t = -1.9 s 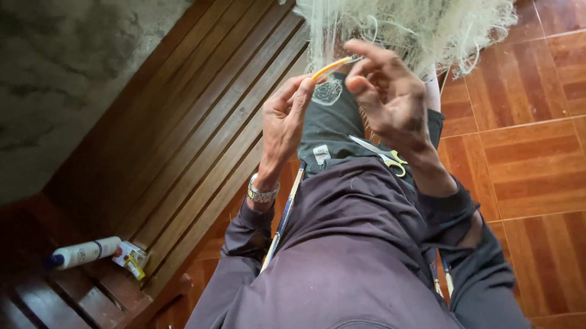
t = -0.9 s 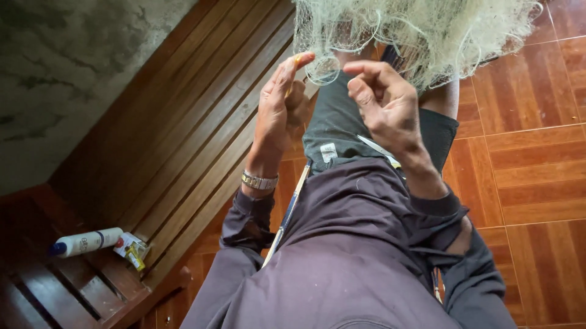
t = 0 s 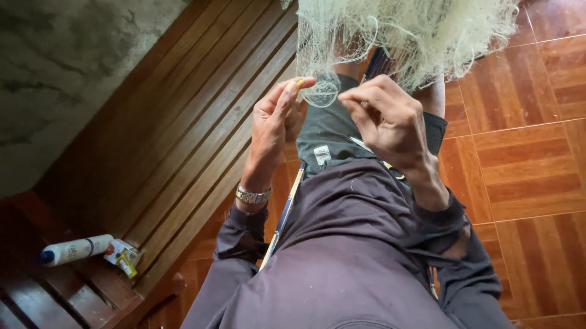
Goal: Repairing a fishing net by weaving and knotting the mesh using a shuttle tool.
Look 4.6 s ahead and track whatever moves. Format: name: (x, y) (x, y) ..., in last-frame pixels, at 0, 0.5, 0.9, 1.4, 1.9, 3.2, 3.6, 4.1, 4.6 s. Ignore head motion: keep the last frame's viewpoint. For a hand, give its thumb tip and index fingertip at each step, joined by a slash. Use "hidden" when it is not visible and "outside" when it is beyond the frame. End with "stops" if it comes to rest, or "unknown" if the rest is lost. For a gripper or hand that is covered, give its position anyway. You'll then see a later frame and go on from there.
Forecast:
yellow netting shuttle: (299, 87) (307, 104) (305, 122) (301, 144) (301, 145) (295, 129) (282, 133) (301, 153) (273, 147)
left hand: (291, 86)/(309, 78) (304, 112)/(313, 90) (314, 117)/(317, 102) (319, 115)/(323, 115) (313, 116)/(320, 115) (309, 117)/(326, 115) (315, 120)/(320, 113) (340, 131)/(340, 122) (317, 125)/(319, 126)
right hand: (345, 100)/(339, 98) (355, 119)/(352, 121) (344, 125)/(339, 123) (340, 138)/(336, 137) (332, 143)/(346, 119) (352, 120)/(351, 120) (359, 115)/(357, 113) (340, 135)/(340, 134) (328, 119)/(328, 120)

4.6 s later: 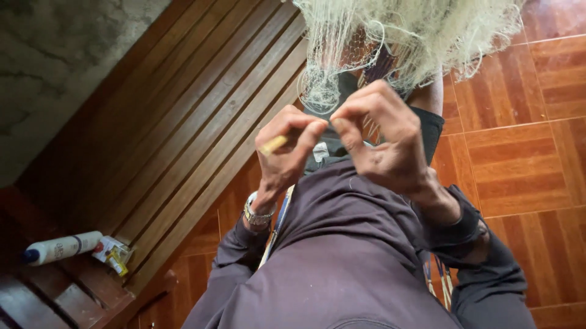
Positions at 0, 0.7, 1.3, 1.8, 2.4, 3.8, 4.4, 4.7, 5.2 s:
yellow netting shuttle: (276, 143) (240, 142) (251, 137) (247, 128) (251, 147) (237, 139) (261, 153) (250, 146) (270, 155)
left hand: (322, 121)/(324, 123) (283, 123)/(287, 131) (299, 121)/(296, 130) (299, 120)/(294, 129) (297, 129)/(298, 129) (278, 121)/(286, 128) (299, 130)/(297, 128) stops
right hand: (336, 116)/(336, 117) (292, 113)/(288, 111) (307, 124)/(317, 125) (312, 125)/(312, 126) (326, 106)/(321, 99) (296, 117)/(298, 116) (299, 115)/(302, 113) (322, 124)/(311, 118) (303, 124)/(307, 119)

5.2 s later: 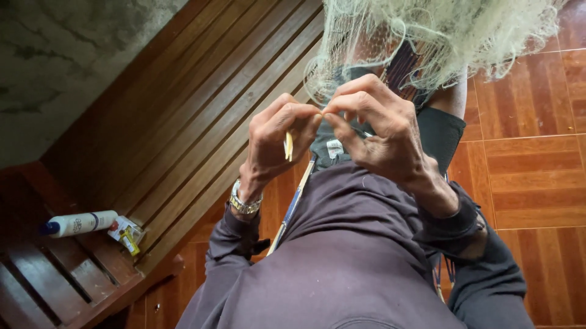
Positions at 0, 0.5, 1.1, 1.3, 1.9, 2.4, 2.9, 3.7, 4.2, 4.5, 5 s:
yellow netting shuttle: (288, 144) (278, 146) (279, 151) (265, 142) (261, 117) (291, 148) (286, 149) (266, 145) (258, 157) (295, 151) (319, 153)
left hand: (318, 117)/(315, 115) (313, 117)/(312, 114) (310, 115)/(307, 114) (301, 110)/(305, 115) (311, 116)/(305, 133) (326, 127)/(324, 124) (321, 125)/(322, 118) (302, 119)/(303, 98) (295, 125)/(302, 118) (301, 149)/(303, 96) (291, 147)/(320, 88)
right hand: (324, 114)/(329, 110) (320, 118)/(320, 101) (314, 114)/(319, 104) (314, 101)/(302, 82) (328, 125)/(332, 129) (329, 114)/(330, 106) (324, 131)/(326, 115) (332, 99)/(332, 100) (335, 86)/(333, 89) (337, 153)/(341, 110) (319, 155)/(321, 140)

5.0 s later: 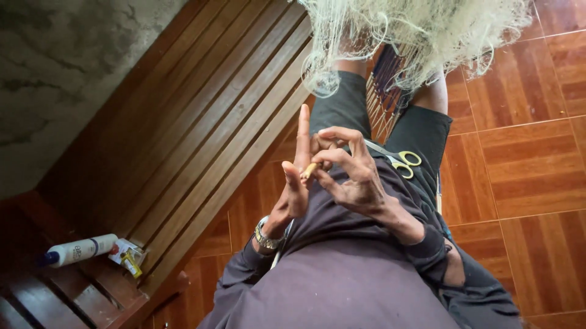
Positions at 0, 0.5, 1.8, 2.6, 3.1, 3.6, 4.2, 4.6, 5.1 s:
yellow netting shuttle: (309, 170) (338, 160) (348, 102) (380, 126) (373, 122) (364, 107) (359, 148) (355, 172) (348, 187)
pale white fishing net: (412, 33) (412, 33) (377, 59) (345, 95) (371, 68) (363, 50) (349, 64) (347, 68) (357, 62)
left hand: (280, 170)/(305, 105) (305, 95)/(323, 90) (258, 125)/(292, 123) (239, 132)/(254, 122) (260, 120)/(283, 111) (253, 124)/(264, 127) (244, 137)/(261, 136) (250, 141)/(287, 138) (296, 137)/(275, 145)
right hand: (311, 170)/(311, 156) (327, 158)/(327, 151) (325, 110)/(318, 100) (368, 126)/(356, 129) (360, 123)/(350, 126) (349, 111)/(338, 120) (349, 150)/(344, 165) (329, 169)/(322, 167) (321, 180)/(314, 185)

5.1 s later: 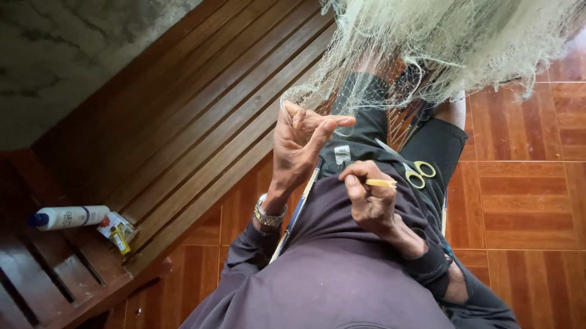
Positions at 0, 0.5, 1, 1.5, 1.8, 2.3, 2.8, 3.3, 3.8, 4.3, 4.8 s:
yellow netting shuttle: (376, 183) (382, 198) (409, 187) (402, 147) (406, 129) (380, 138) (370, 145) (375, 145) (376, 142) (370, 143) (376, 150)
pale white fishing net: (441, 46) (445, 44) (427, 46) (420, 46) (421, 45) (420, 49) (420, 51) (432, 35) (435, 24) (438, 24) (452, 17)
left hand: (338, 123)/(313, 128) (325, 118)/(310, 131) (287, 112)/(290, 116) (284, 108)/(286, 114) (276, 106)/(282, 114) (321, 104)/(280, 108) (327, 92)/(283, 91) (335, 106)/(301, 105) (327, 115)/(297, 122) (334, 117)/(302, 121) (338, 112)/(313, 117)
right hand: (350, 171)/(340, 177) (367, 203)/(349, 196) (394, 179)/(385, 153) (386, 208)/(382, 162) (404, 155)/(420, 137) (393, 160)/(397, 120) (385, 162)/(371, 139) (377, 147)/(376, 155) (383, 146)/(381, 138) (375, 148)/(372, 143) (375, 150)/(374, 167)

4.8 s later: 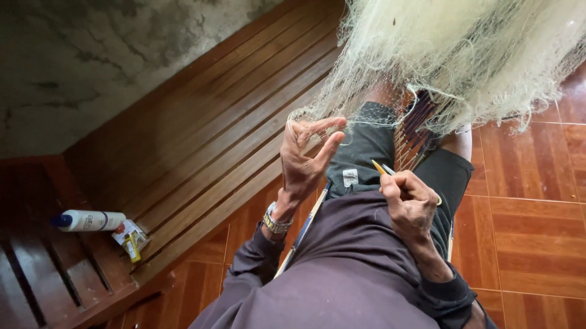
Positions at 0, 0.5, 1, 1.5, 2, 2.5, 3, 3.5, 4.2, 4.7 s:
yellow netting shuttle: (385, 174) (425, 161) (514, 169) (462, 185) (376, 184) (373, 150) (363, 146) (369, 152) (363, 154) (364, 154)
pale white fishing net: (453, 58) (452, 58) (444, 67) (437, 80) (439, 79) (447, 79) (448, 62) (446, 84) (438, 90) (434, 89)
left hand: (350, 136)/(327, 139) (340, 129)/(331, 143) (310, 130)/(307, 141) (307, 130)/(308, 141) (308, 128)/(315, 133) (315, 128)/(311, 141) (317, 131)/(327, 137) (315, 130)/(322, 136) (313, 125)/(323, 132) (304, 123)/(310, 128)
right hand: (384, 174)/(383, 190) (421, 165)/(413, 169) (527, 171)/(504, 156) (452, 212)/(456, 186) (389, 190)/(374, 180) (401, 163)/(379, 144) (381, 155)/(367, 144) (383, 161)/(373, 151) (376, 164)/(365, 153) (379, 165)/(368, 154)

